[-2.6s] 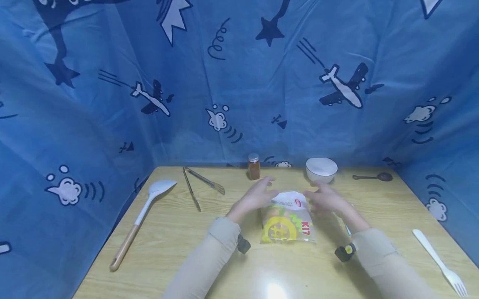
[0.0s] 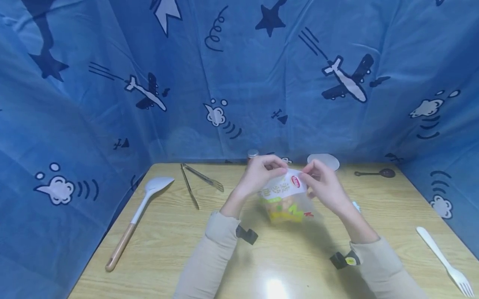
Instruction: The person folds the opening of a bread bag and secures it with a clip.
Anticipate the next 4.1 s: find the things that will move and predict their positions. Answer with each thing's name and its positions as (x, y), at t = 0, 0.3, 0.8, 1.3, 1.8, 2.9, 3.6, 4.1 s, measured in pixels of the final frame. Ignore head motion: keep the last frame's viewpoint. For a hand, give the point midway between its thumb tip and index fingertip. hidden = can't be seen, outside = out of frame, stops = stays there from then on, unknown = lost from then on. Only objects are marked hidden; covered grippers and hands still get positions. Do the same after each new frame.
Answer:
white and yellow bread bag: (287, 197) (289, 195) (291, 193) (294, 191) (293, 191) (290, 191) stops

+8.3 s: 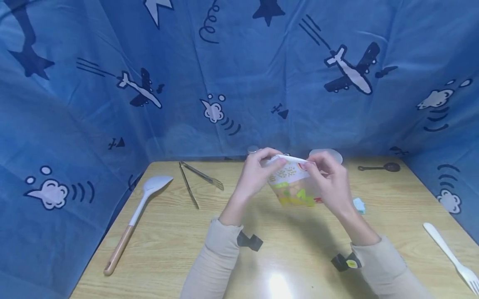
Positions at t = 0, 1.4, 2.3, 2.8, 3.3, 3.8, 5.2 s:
white and yellow bread bag: (295, 181) (285, 182) (286, 184) (286, 183) (286, 183) (286, 183) (285, 188)
light blue bag clip: (356, 206) (356, 206) (352, 209) (355, 203) (344, 178) (337, 159) (309, 171)
right hand: (303, 163) (306, 168) (350, 199) (346, 192) (340, 168) (337, 154) (311, 164)

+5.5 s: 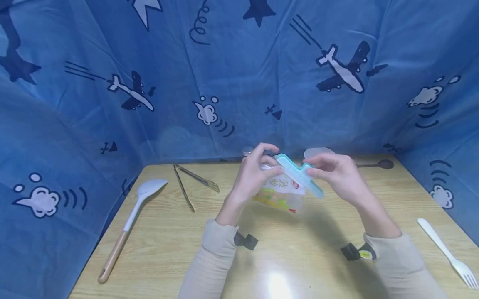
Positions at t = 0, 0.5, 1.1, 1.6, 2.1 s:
white and yellow bread bag: (280, 189) (282, 192) (281, 184) (277, 174) (281, 176)
light blue bag clip: (300, 174) (299, 176) (294, 161) (284, 150) (292, 147)
left hand: (278, 160) (279, 161) (272, 154) (262, 145) (249, 142)
right hand: (302, 166) (299, 167) (296, 164) (291, 168) (298, 165)

